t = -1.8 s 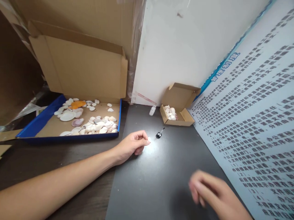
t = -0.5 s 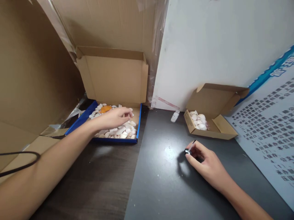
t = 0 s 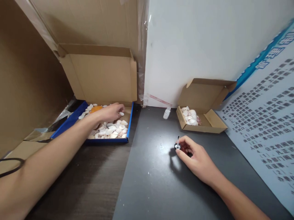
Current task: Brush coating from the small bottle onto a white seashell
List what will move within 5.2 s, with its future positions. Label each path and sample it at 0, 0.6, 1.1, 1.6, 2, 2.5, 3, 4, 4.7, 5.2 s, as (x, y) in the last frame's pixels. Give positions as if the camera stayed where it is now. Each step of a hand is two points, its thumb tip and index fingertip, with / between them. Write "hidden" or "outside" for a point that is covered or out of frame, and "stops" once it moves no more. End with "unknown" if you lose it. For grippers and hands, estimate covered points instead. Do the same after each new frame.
black cap with applicator brush: (178, 145) (181, 146) (201, 133) (215, 142) (205, 139) (204, 141) (203, 142) (217, 139) (202, 135) (187, 144)
small clear bottle: (167, 113) (167, 113) (167, 112) (175, 130) (179, 134) (181, 138) (182, 140) (180, 134) (174, 117) (174, 119)
left hand: (121, 115)/(122, 113) (161, 128)/(159, 128) (168, 116)/(164, 112) (176, 134)/(173, 130) (177, 138)/(173, 136) (179, 143)/(174, 140) (178, 143)/(174, 140) (179, 138)/(174, 136) (176, 122)/(171, 121) (160, 139)/(166, 145)
right hand: (177, 150)/(178, 150) (173, 151)/(182, 154) (195, 135)/(200, 147) (209, 133)/(213, 150) (205, 132)/(211, 148) (206, 133)/(208, 147) (199, 134)/(208, 149) (217, 131)/(220, 146) (194, 135)/(193, 133) (179, 146)/(184, 145)

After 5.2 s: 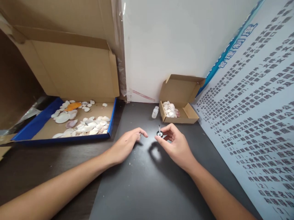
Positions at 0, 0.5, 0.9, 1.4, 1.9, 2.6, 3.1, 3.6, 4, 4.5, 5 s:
black cap with applicator brush: (160, 133) (150, 136) (154, 135) (154, 137) (156, 138) (155, 139) (156, 138) (157, 137) (154, 141) stops
small white seashell: hidden (137, 137) (139, 137) (139, 138) (140, 139) stops
left hand: (140, 132)/(146, 137) (141, 140)/(136, 142) (142, 140)/(138, 142) (143, 140)/(137, 142) (144, 143)/(139, 143) (144, 144)/(140, 145) (145, 145)/(140, 146) (145, 143)/(141, 144) stops
right hand: (157, 136)/(162, 135) (153, 142)/(150, 137) (157, 141)/(154, 136) (156, 141)/(153, 137) (158, 142)/(156, 141) stops

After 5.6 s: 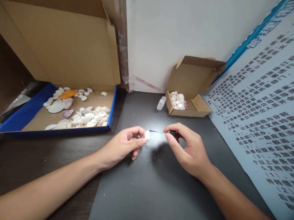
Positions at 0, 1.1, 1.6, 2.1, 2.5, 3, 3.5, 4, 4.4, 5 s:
black cap with applicator brush: (164, 132) (161, 138) (161, 139) (163, 137) (165, 135) (167, 132) (167, 132) (163, 140) (166, 135) (165, 138)

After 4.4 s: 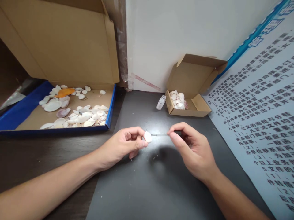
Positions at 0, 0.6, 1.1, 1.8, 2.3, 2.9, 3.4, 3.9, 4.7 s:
right hand: (168, 135)/(168, 140) (169, 134)/(168, 138) (167, 136)/(167, 139) (168, 136)/(169, 141) (170, 133)/(168, 139) (169, 132)/(167, 139) (169, 136)/(167, 141) (166, 136)/(165, 141) (165, 139)/(164, 144)

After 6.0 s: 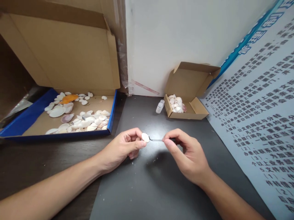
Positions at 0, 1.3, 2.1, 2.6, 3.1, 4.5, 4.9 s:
black cap with applicator brush: (162, 140) (161, 143) (163, 140) (163, 135) (163, 134) (161, 140) (158, 140)
small white seashell: (145, 137) (145, 136) (145, 136) (144, 136) (143, 139) (146, 143) (146, 144)
left hand: (148, 143)/(142, 143) (148, 141)/(140, 143) (148, 140)/(140, 142) (147, 138)/(142, 141) (145, 138)/(141, 144) (148, 144)/(142, 148) (149, 145)/(143, 148)
right hand: (165, 138)/(164, 143) (162, 146)/(162, 149) (165, 142)/(163, 146) (163, 140)/(162, 142) (164, 139)/(163, 142) (162, 142)/(162, 146) (162, 143)/(162, 146)

